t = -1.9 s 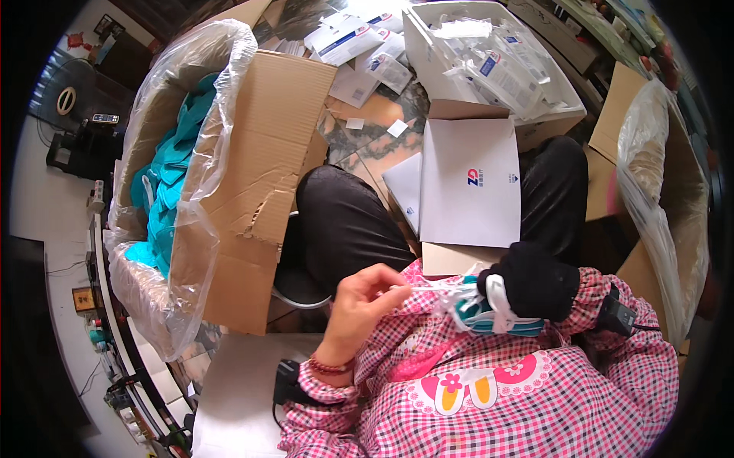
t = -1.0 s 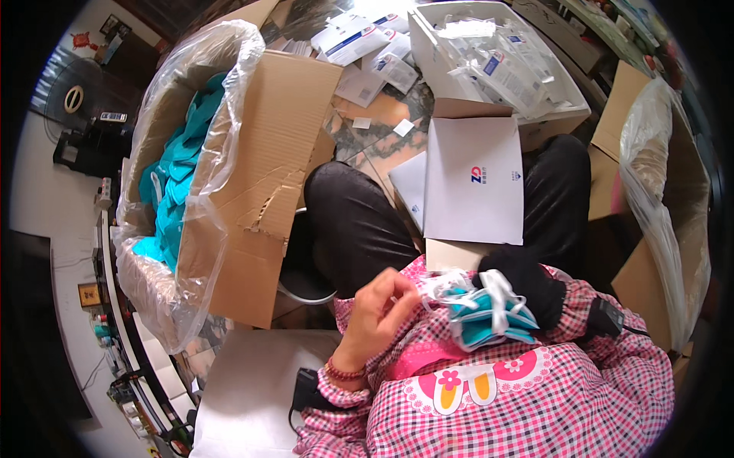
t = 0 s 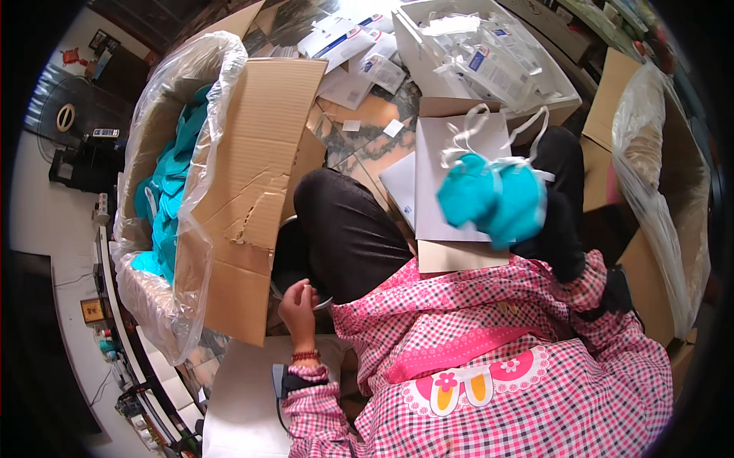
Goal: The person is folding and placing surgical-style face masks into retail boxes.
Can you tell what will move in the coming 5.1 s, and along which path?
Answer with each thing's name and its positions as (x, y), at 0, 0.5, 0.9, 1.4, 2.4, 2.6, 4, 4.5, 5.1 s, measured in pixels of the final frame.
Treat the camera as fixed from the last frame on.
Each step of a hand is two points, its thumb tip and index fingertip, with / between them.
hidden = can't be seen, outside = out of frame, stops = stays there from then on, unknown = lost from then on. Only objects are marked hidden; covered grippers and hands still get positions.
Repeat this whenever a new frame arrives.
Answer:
stack of teal face masks: (493, 197) (477, 189) (480, 229) (465, 247) (473, 270) (466, 272) (484, 269) (469, 267) (425, 245)
left hand: (306, 286)/(306, 281) (348, 267)/(330, 250) (463, 252)/(481, 165) (451, 258)/(451, 228) (456, 243)/(448, 259) (454, 246)/(445, 239) (473, 246)/(474, 237) (467, 209)/(458, 218) (407, 177)/(410, 193)
right hand: (528, 195)/(515, 180) (483, 218)/(479, 209) (500, 283)/(512, 265) (524, 159)/(509, 156) (488, 271)/(505, 196) (488, 282)/(484, 236) (495, 251)/(489, 237) (486, 228)/(486, 225) (497, 255)/(490, 249)

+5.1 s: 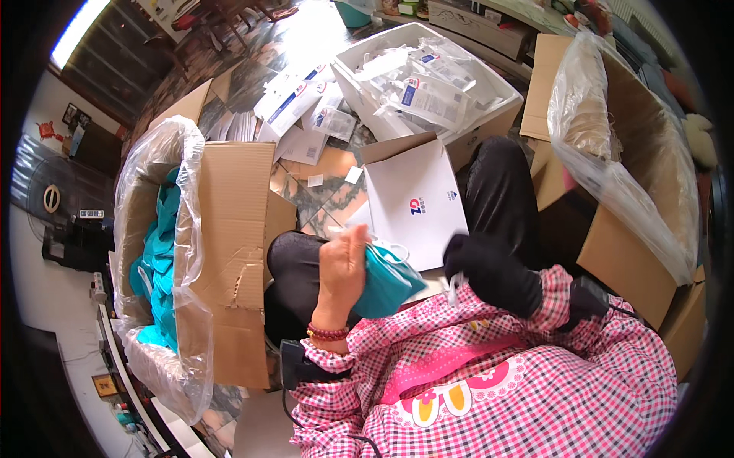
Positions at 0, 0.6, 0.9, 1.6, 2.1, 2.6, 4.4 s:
stack of teal face masks: (385, 283) (394, 298) (387, 287) (371, 310) (405, 301) (408, 303) (404, 285)
bunch of white ear straps: (454, 286) (400, 265) (425, 240) (405, 275) (415, 262) (410, 271) (416, 347)
left hand: (355, 227)/(364, 239) (389, 245)/(379, 258) (376, 234)/(372, 255) (348, 248)/(384, 278) (393, 255)/(385, 258) (391, 254)/(383, 264) (385, 236)/(382, 253)
right hand: (455, 277)/(445, 273) (416, 280)/(409, 269) (424, 302)/(423, 293) (391, 304)/(394, 289) (410, 280)/(422, 269) (420, 276)/(402, 255) (430, 349)/(428, 341)

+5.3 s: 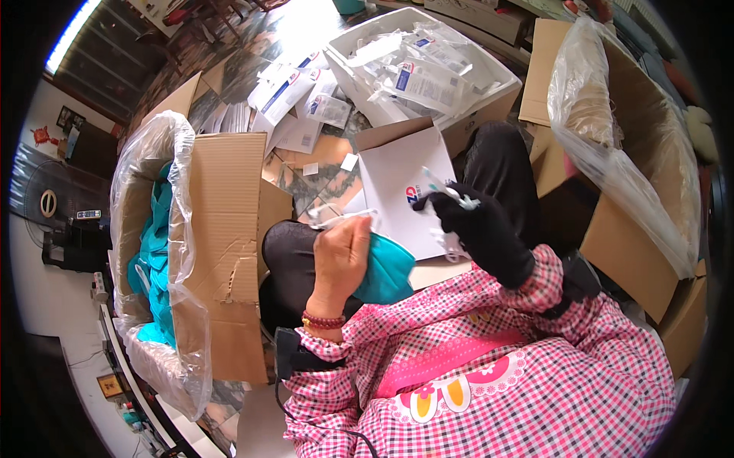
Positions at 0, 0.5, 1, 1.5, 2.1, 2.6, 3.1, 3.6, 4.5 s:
stack of teal face masks: (383, 269) (387, 292) (376, 272) (275, 283) hidden hidden hidden hidden hidden
bunch of white ear straps: (451, 212) (408, 260) (400, 333) (464, 245) (655, 93) hidden hidden hidden hidden
white retail mask box: (411, 196) (411, 196) (411, 196) (411, 196) (411, 196) (417, 192) (422, 193) (413, 206) (405, 211)
plastic mask packet: hidden hidden hidden hidden hidden hidden (420, 168) (401, 185) (417, 219)
left hand: (366, 221)/(365, 232) (384, 242)/(371, 251) (363, 227)/(361, 254) (239, 233)/(270, 250) (122, 207)/(117, 218) (474, 237)/(474, 226) (383, 210)/(363, 207) (344, 250)/(317, 246) (393, 203)/(387, 201)
right hand: (436, 206)/(425, 204) (403, 277)/(392, 273) (423, 347)/(404, 331) (455, 261)/(441, 243) (659, 141)/(660, 132) (632, 108)/(638, 116) (560, 116)/(556, 109) (410, 181)/(408, 157) (426, 196)/(421, 190)

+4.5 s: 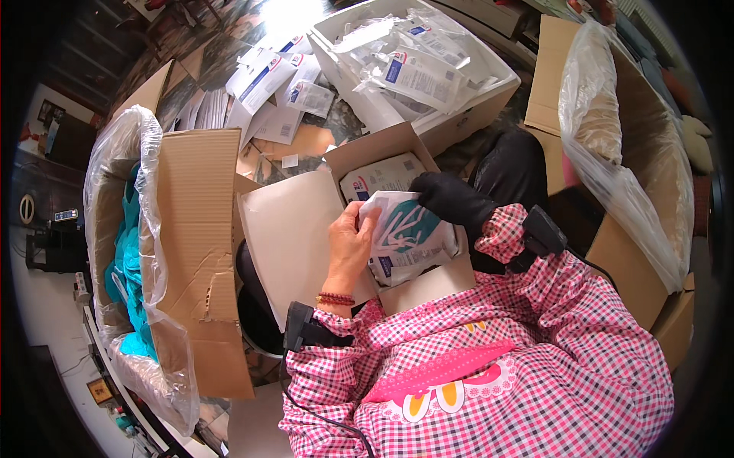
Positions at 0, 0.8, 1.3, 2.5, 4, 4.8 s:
plastic mask packet: (406, 229) (403, 255) (381, 239) (411, 246) hidden hidden
pair of plastic mask packets: (382, 180) (382, 180) (382, 180) (382, 180) (386, 191) (385, 218)
teal face mask: hidden hidden hidden (401, 218) (427, 261) (397, 269)
left hand: (378, 210)/(372, 207) (379, 206)/(380, 218) (359, 195)/(358, 206) (398, 227)/(392, 220) (413, 259)/(416, 244) (363, 214)/(356, 203)
right hand: (415, 201)/(409, 193) (395, 222)/(395, 222) (401, 243)/(408, 235) (420, 215)/(416, 203) (381, 205)/(368, 184) (385, 208)/(377, 194)

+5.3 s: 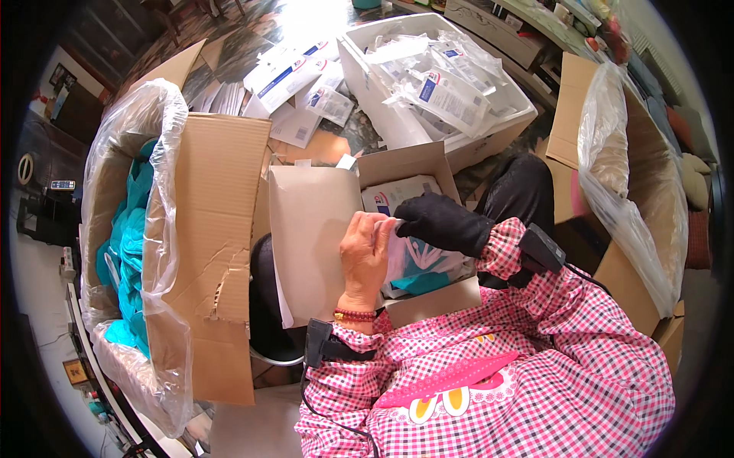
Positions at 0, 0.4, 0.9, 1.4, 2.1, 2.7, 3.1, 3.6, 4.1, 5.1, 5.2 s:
pair of plastic mask packets: (420, 250) (420, 264) (404, 283) (448, 252) (447, 256) (450, 258) (494, 223) (467, 240) (506, 219) (452, 243) (453, 248)
teal face mask: hidden hidden hidden hidden hidden (423, 234) (461, 194) (423, 223) (395, 206) (390, 212) (390, 212)
teal face mask: hidden hidden hidden hidden hidden (464, 282) (505, 240) (477, 255) (510, 232) (438, 255) (426, 249)
left hand: (391, 221)/(385, 223) (390, 224)/(387, 237) (380, 221)/(376, 231) (412, 235)/(411, 227) (420, 257)/(430, 242) (421, 237)/(422, 232) (385, 217)/(388, 230) (404, 225)/(404, 222) (366, 218)/(362, 217) (425, 231)/(425, 232) (411, 225)/(411, 226)
right hand: (401, 232)/(404, 223) (401, 244)/(404, 242) (436, 298)/(440, 290) (430, 224)/(439, 214) (416, 232)/(421, 221) (471, 233)/(466, 225) (519, 195)/(515, 189) (495, 207)/(492, 203) (536, 197)/(534, 193) (478, 219)/(475, 216) (485, 222)/(482, 218)

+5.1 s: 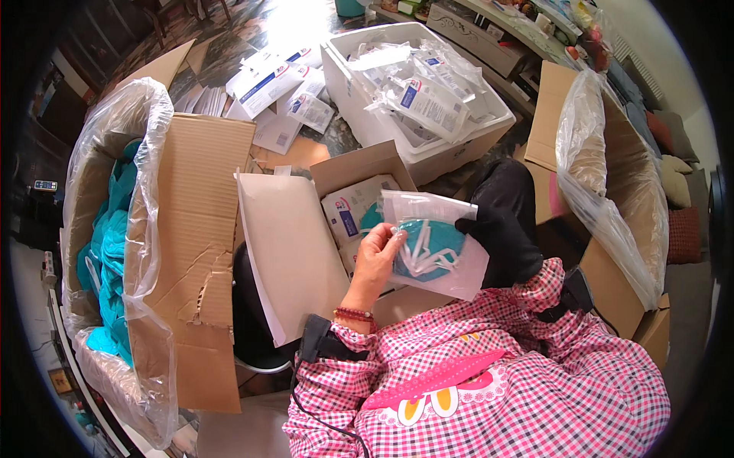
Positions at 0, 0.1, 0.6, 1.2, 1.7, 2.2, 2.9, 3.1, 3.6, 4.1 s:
pair of plastic mask packets: (435, 244) (436, 249) (513, 109) (446, 67) stops
plastic mask packet: (353, 206) (353, 206) (353, 206) (354, 198) (344, 207) (394, 227) (411, 278) (403, 282) (375, 286) (399, 283)
teal face mask: (427, 248) (416, 242) (395, 233) (400, 243) stops
left hand: (407, 234)/(407, 235) (393, 228)/(393, 230) (381, 246)/(373, 235) (393, 254)/(385, 230) (396, 249)/(390, 243) (360, 218)/(371, 222) (381, 224)/(378, 228) (380, 226)/(379, 236) (377, 226)/(381, 241) (392, 225)/(393, 232)
right hand: (459, 221)/(456, 218) (466, 223)/(463, 220) (542, 154)/(544, 141) (372, 194)/(366, 183) (370, 215)/(366, 200) (401, 259)/(384, 249) (388, 239)/(395, 232) (391, 246)/(397, 243) (405, 284)/(408, 279) (415, 256)/(425, 250)

